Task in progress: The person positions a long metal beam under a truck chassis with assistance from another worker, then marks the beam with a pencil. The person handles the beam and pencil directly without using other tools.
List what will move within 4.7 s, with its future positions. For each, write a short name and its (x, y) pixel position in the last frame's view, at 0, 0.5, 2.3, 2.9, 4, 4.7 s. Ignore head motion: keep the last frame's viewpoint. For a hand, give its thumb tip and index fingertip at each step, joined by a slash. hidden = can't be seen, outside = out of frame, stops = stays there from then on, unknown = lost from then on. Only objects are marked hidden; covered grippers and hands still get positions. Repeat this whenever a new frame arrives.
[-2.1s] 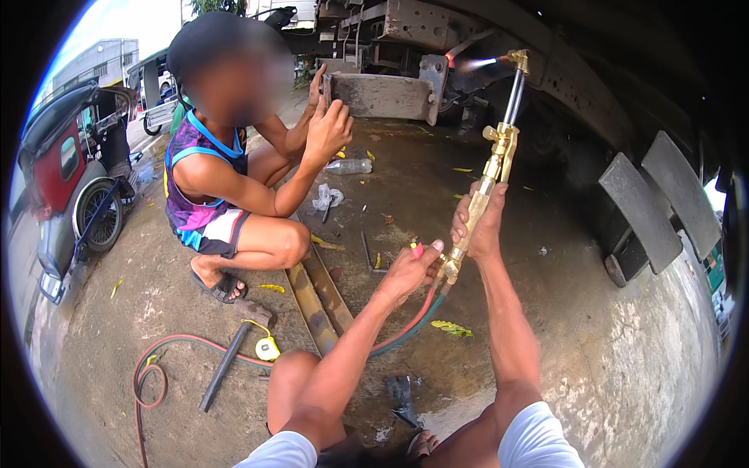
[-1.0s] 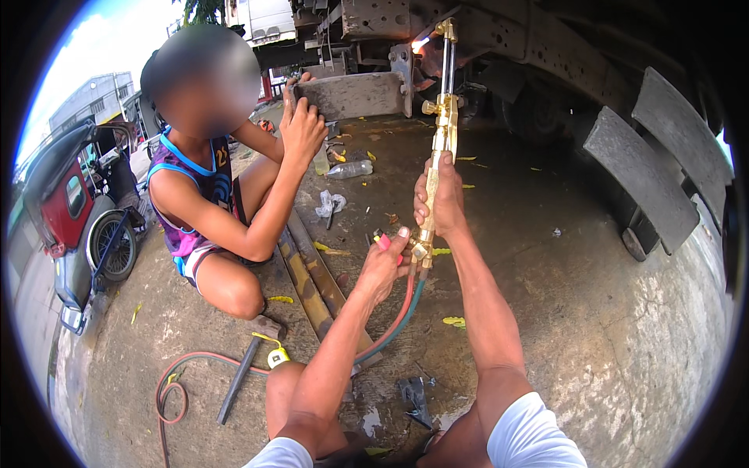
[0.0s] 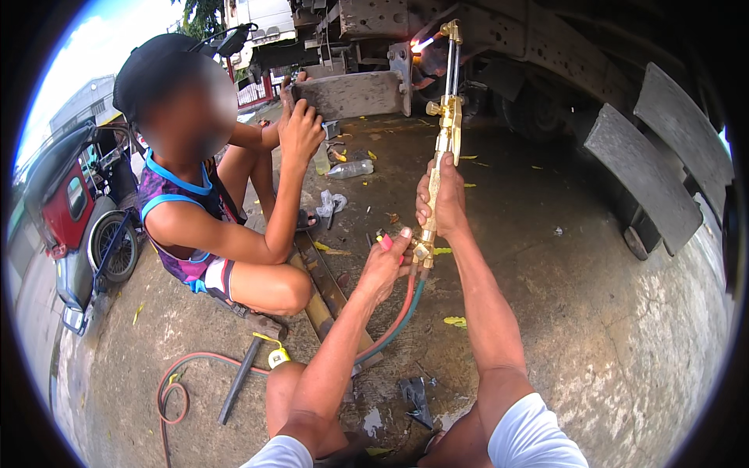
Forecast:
brass cutting torch with hose: (448, 142) (448, 143) (456, 154) (479, 178) (423, 300) (432, 321)
pink lighter: (385, 241) (386, 241) (391, 251) (418, 256) (418, 268) (427, 304)
left hand: (405, 227)/(417, 244) (406, 228)/(418, 244) (413, 241)/(420, 254) (440, 251)/(447, 259) (418, 268)/(403, 263) (420, 306)/(428, 292)
right hand: (451, 152)/(429, 175) (451, 154)/(429, 175) (443, 167)/(438, 190) (480, 176)/(468, 199) (408, 309)/(413, 311) (421, 340)/(430, 339)

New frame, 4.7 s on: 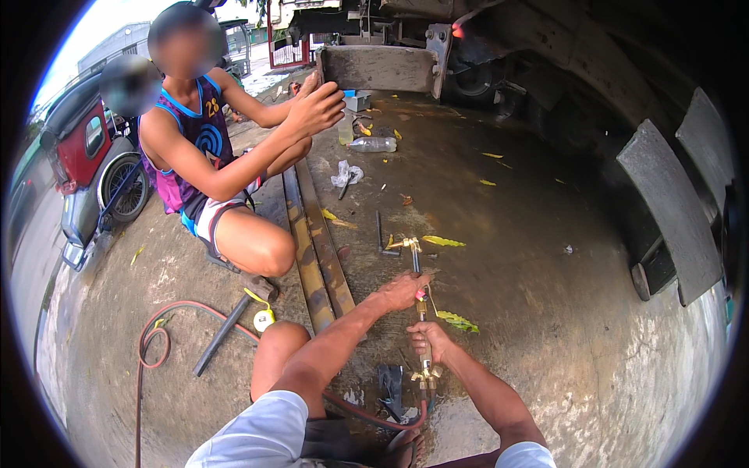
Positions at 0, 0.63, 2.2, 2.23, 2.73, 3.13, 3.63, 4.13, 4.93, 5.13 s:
brass cutting torch with hose: (421, 310) (434, 330) (424, 326) stops
pink lighter: (420, 292) (391, 406) (300, 457) outside (241, 397) (242, 416) (208, 412) (116, 416) (75, 373) (71, 326)
left hand: (412, 293)/(423, 280) (380, 391)/(398, 381) (280, 439)/(287, 415) (274, 458)/(287, 421) (229, 393)/(231, 390) (231, 415)/(234, 413) (206, 408)/(216, 396) (114, 417)/(121, 417) (76, 380)/(84, 376) (69, 333)/(78, 330)
right hand: (406, 327)/(416, 328) (420, 342)/(428, 345) (362, 402)/(375, 395) (355, 400)/(369, 392) (355, 423)/(366, 418) outside (241, 467)/outside (187, 451)/(215, 455) (251, 325)/(258, 340) (281, 363)/(289, 378)

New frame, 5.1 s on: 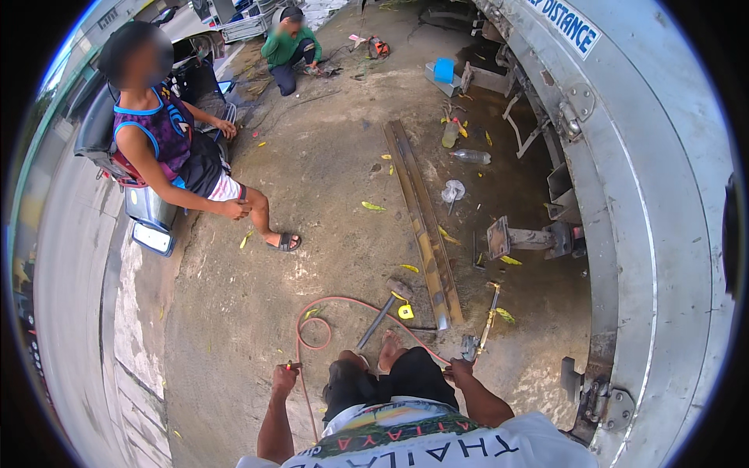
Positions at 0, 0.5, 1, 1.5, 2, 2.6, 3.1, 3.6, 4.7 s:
pink lighter: (291, 366) (269, 300) (254, 239) (269, 221) (267, 216) (278, 177) (289, 146) (324, 80) (314, 188)
left hand: (295, 372)/(299, 365) (298, 370)/(304, 371) (252, 241)/(259, 238) (272, 226)/(275, 228) (266, 221)/(273, 220) (262, 211)/(267, 214) (291, 153)/(298, 151) (336, 79)/(335, 58) (317, 196)/(319, 198)
right hand: (451, 357)/(450, 360) (445, 318)/(442, 322) (408, 278)/(405, 293) (409, 173)/(406, 186) (443, 95)/(452, 102) (345, 306)/(341, 308) (324, 306)/(326, 306) (322, 320)/(324, 320) (385, 320)/(381, 320)

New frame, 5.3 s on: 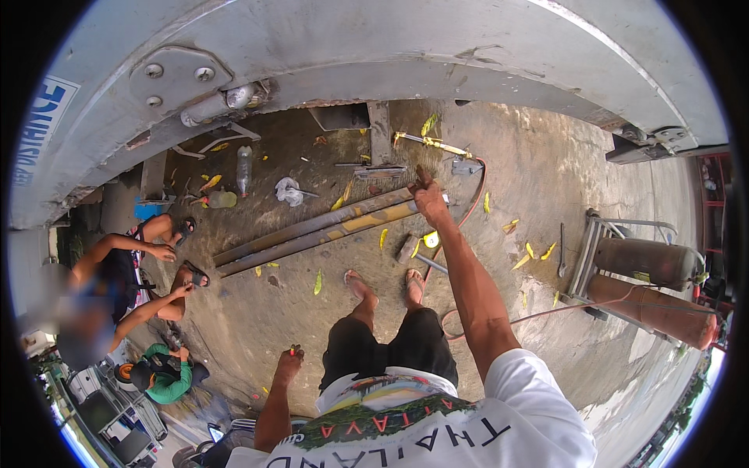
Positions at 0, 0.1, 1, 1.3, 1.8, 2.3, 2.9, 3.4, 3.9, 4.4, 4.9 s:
pink lighter: (294, 350) (282, 344) (307, 250) (346, 194) (331, 162) (343, 148) (350, 150) (347, 151) (327, 178) (356, 177) (356, 172)
left hand: (300, 352)/(301, 348) (290, 346)/(290, 341) (324, 239)/(325, 234) (357, 181)/(344, 172) (337, 141)/(353, 145) (354, 131)/(364, 149) (364, 135)/(360, 147) (361, 135)/(360, 148) (333, 164)/(342, 167) (370, 174)/(352, 158) (362, 170)/(352, 159)
right hand: (411, 184)/(417, 167) (404, 180)/(417, 158) (399, 175)/(399, 159) (399, 167)/(394, 164) (421, 163)/(405, 156) (421, 159)/(402, 163) (417, 157)/(402, 158) (413, 160)/(400, 161) (420, 165)/(399, 160) (415, 160)/(401, 152) (411, 160)/(397, 162)

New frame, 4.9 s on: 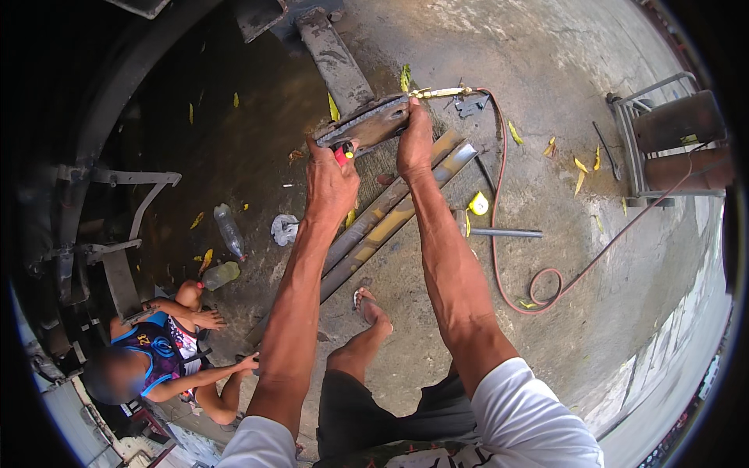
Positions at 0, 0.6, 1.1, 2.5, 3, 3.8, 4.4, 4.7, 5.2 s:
pink lighter: (344, 153) (316, 148) hidden hidden hidden hidden (305, 195) (298, 334) (375, 343)
steel bracket with square end plate: (355, 103) (344, 126) (354, 139) (363, 134) (357, 123) (355, 113) stops
left hand: (352, 145)/(330, 138) (328, 144)/(345, 145) (374, 135)/(381, 150) (379, 153)/(383, 167) (371, 150)/(377, 163) (366, 136)/(371, 158) (319, 179)/(340, 195) (305, 324)/(318, 336) (382, 335)/(384, 338)
right hand: (415, 99)/(397, 117) (385, 66)/(377, 97) (376, 81)/(388, 111) (379, 72)/(401, 104) (393, 86)/(402, 126) (399, 85)/(397, 115) (411, 87)/(409, 119) (448, 116)/(424, 134) (521, 257)/(521, 263)

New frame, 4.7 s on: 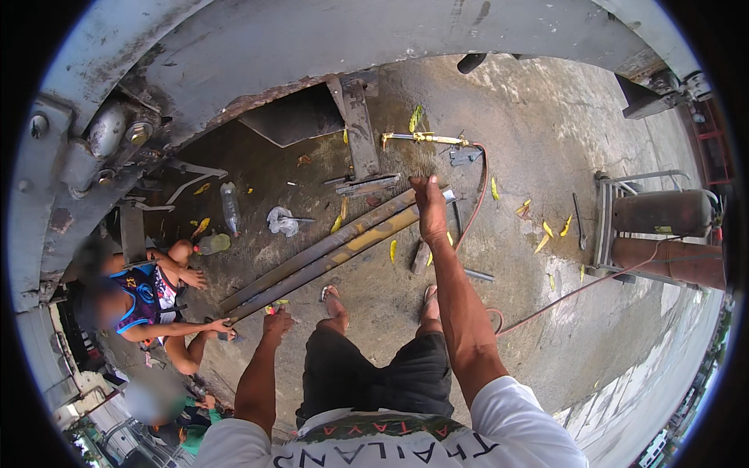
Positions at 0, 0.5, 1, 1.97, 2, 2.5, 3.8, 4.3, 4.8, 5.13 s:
pink lighter: (270, 310) (331, 332) (382, 254) hidden hidden hidden hidden hidden hidden hidden
long rusty metal beam: (334, 247) (334, 247) (334, 247) (331, 258) (326, 259) (312, 262) (296, 299) (301, 278) (298, 243) (310, 214)
left hand: (279, 303)/(287, 315) (338, 327)/(339, 330) (396, 256)/(378, 256) (339, 276)/(335, 282) (342, 277)/(337, 283) (358, 286)/(354, 292) (382, 257)/(369, 253) (393, 241)/(390, 232) (391, 225)/(398, 219) (387, 210)/(394, 200)
right hand: (429, 179)/(409, 185) (466, 293)/(465, 298) (416, 235)/(421, 235) (402, 229)/(403, 226) (401, 228)/(401, 225) (399, 220)/(393, 216) (402, 254)/(393, 242) (400, 258)/(383, 238) (404, 232)/(384, 205) (403, 207)/(407, 188)

